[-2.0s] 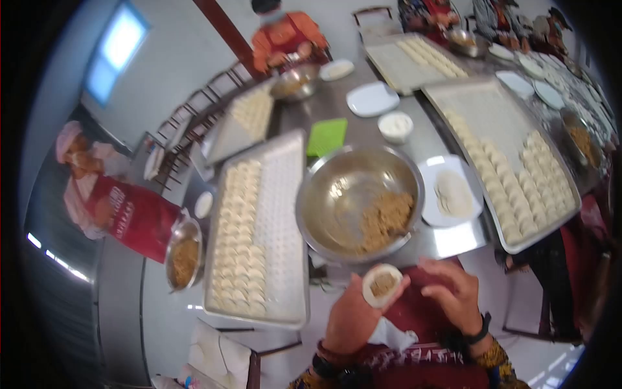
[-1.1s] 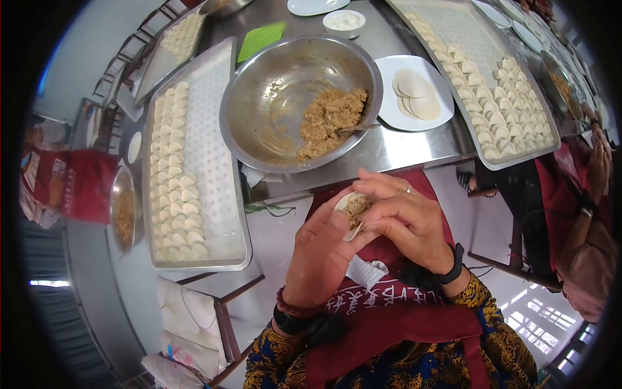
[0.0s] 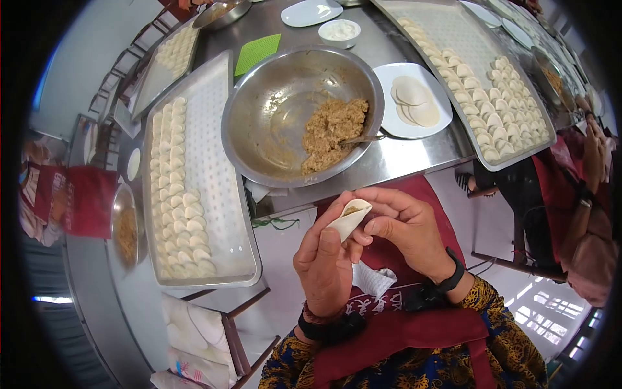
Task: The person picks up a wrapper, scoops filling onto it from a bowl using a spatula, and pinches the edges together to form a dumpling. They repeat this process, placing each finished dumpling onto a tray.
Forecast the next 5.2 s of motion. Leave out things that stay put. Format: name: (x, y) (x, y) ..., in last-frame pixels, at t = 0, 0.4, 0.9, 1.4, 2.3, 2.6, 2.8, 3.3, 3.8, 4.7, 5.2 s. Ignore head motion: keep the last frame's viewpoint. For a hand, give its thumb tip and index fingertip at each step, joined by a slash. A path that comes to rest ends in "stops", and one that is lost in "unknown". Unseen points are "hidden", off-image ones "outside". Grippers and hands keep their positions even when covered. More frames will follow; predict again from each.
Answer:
filled dumpling wrapper: (350, 218) (349, 219) (357, 215) (370, 221) (374, 229) (375, 230) (363, 235) (355, 240) (356, 239) (351, 228) (354, 231)
left hand: (329, 230)/(340, 201) (331, 231)/(336, 197) (342, 224)/(349, 196) (361, 231)/(350, 193) (372, 236)/(371, 200) (365, 234)/(366, 197) (344, 228)/(367, 202) (323, 215)/(363, 211) (325, 209)/(371, 213) (329, 210)/(373, 203) (338, 210)/(370, 201)
right hand: (370, 219)/(361, 191) (366, 216)/(353, 206) (371, 214)/(367, 198) (381, 218)/(369, 201) (379, 231)/(369, 215) (379, 237)/(369, 223) (377, 233)/(376, 229) (371, 237)/(369, 230) (368, 241)/(366, 234) (366, 225)/(364, 220) (361, 233)/(363, 225)

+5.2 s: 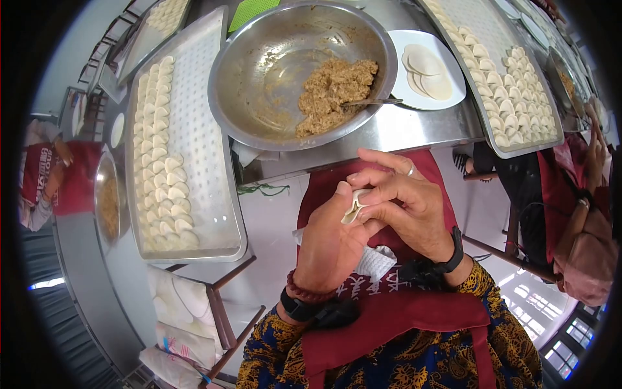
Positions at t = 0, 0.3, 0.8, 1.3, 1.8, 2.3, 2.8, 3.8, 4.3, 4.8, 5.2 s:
filled dumpling wrapper: (356, 206) (367, 203) (352, 200) (357, 208) (354, 205) (361, 208) (364, 207) (378, 196) (383, 186) (388, 176) (402, 176)
left hand: (339, 181)/(376, 173) (349, 188)/(373, 178) (330, 181)/(375, 175) (338, 182)/(371, 174) (325, 175)/(371, 170) (313, 179)/(366, 174) (314, 179)/(369, 174) (315, 164)/(382, 166) (327, 154)/(391, 157) (337, 142)/(395, 153) (344, 142)/(402, 151)
right hand: (363, 209)/(366, 200) (361, 209)/(364, 191) (362, 204)/(363, 194) (358, 209)/(361, 201) (362, 211)/(356, 203) (353, 220)/(346, 204) (355, 219)/(352, 205) (371, 207)/(366, 199) (380, 199)/(376, 191) (400, 175)/(397, 170) (404, 176)/(398, 163)

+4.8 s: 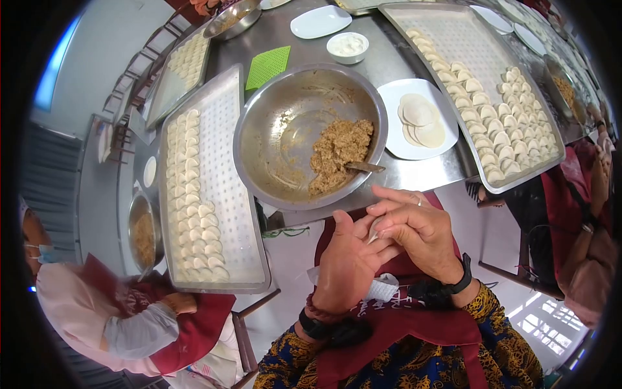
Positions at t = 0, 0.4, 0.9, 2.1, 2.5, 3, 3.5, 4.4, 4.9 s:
filled dumpling wrapper: (374, 230) (386, 229) (383, 228) (368, 249) (367, 247) (366, 244) (365, 241) (385, 227) (385, 227)
left hand: (333, 208)/(385, 208) (339, 206)/(390, 206) (335, 207)/(388, 201) (339, 215)/(386, 212) (339, 218)/(384, 216) (336, 221)/(378, 221) (327, 219)/(377, 216) (342, 203)/(392, 201) (342, 207)/(389, 200)
right hand: (383, 229)/(380, 226) (387, 229)/(381, 221) (384, 230)/(381, 219) (377, 249)/(374, 245) (371, 253)/(367, 253) (365, 259)/(359, 258) (376, 240)/(370, 239) (392, 223)/(382, 216) (390, 223)/(384, 216)

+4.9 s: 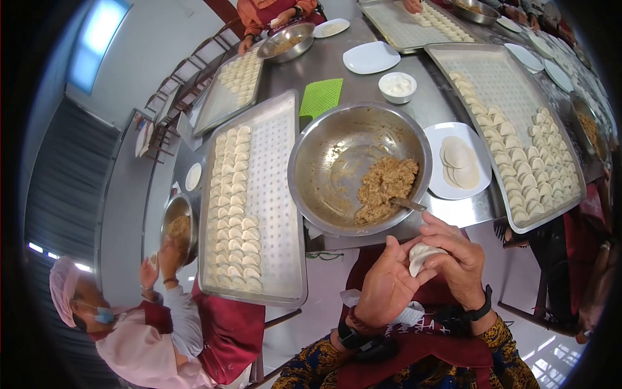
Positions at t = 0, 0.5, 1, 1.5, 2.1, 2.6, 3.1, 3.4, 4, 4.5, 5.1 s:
filled dumpling wrapper: (423, 257) (419, 256) (418, 259) (416, 265) (412, 280) (412, 280) (412, 281) (412, 281) (448, 255) (468, 168) (483, 82)
left hand: (388, 236)/(428, 234) (383, 239)/(424, 235) (386, 242)/(426, 236) (387, 240)/(424, 238) (394, 242)/(427, 244) (392, 245)/(428, 252) (391, 249)/(423, 252) (394, 243)/(430, 252) (391, 241)/(421, 255) (373, 248)/(390, 252) (374, 249)/(391, 249)
right hand: (428, 253)/(424, 247) (428, 261)/(431, 244) (429, 258)/(428, 251) (424, 264)/(421, 257) (420, 276)/(418, 271) (412, 289)/(412, 281) (411, 292)/(407, 287) (425, 274)/(420, 271) (460, 245)/(452, 243) (471, 158)/(465, 158) (480, 74)/(477, 74)

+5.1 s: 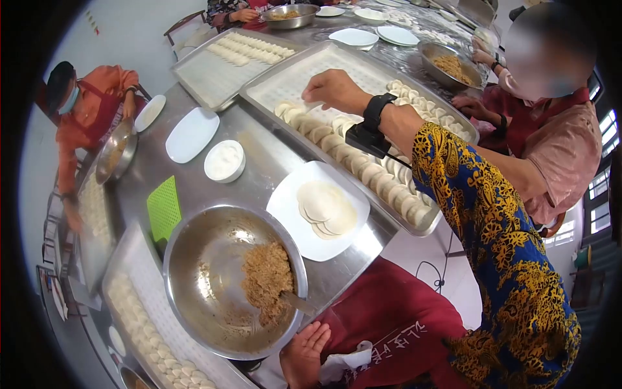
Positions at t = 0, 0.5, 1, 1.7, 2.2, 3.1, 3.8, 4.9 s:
filled dumpling wrapper: (313, 103) (327, 115) stops
round dumpling wrapper: (319, 201) (319, 201) (319, 201) (319, 201) (308, 202) (335, 260) (301, 358) (280, 359)
metal spatula: (298, 303) (298, 303) (298, 303) (298, 303) (298, 303) (298, 303) (298, 303) (266, 316)
left hand: (299, 338)/(314, 325) (291, 339)/(307, 326) (314, 339)/(319, 329) (298, 338)/(316, 327) (308, 342)/(325, 330) (321, 330)/(333, 313) (291, 364)/(296, 345) (258, 364)/(269, 346)
right hand: (306, 97)/(304, 98) (321, 109)/(319, 108) (323, 112)/(318, 112) (319, 225)/(311, 207) (315, 219)/(319, 212) (356, 245)/(344, 246) (326, 313)/(323, 297) (274, 317)/(270, 312)

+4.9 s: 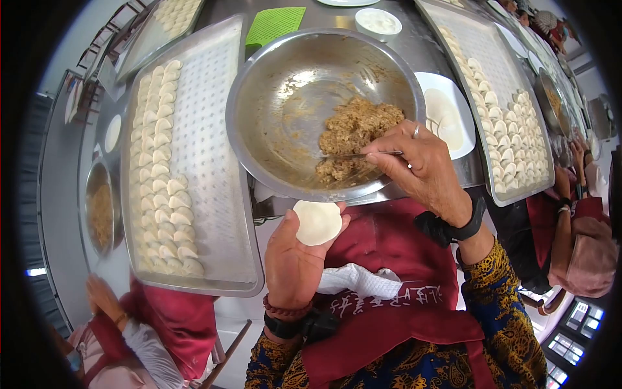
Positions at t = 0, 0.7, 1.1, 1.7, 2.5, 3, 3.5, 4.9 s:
round dumpling wrapper: (317, 222) (306, 218) (305, 220) (303, 224) (309, 220) (311, 219) (310, 224) (303, 218)
metal spatula: (358, 155) (352, 157) (358, 162) (352, 198) (373, 165) (361, 173) (355, 205) (345, 186)
left hand: (290, 211)/(317, 198) (272, 209)/(296, 186) unknown
right hand: (374, 158)/(372, 151) (397, 150)/(388, 147) (387, 157)/(382, 151) (400, 198)/(388, 190) (422, 168)/(416, 160) (404, 166)/(396, 160) (405, 216)/(396, 207) (392, 194)/(383, 185)

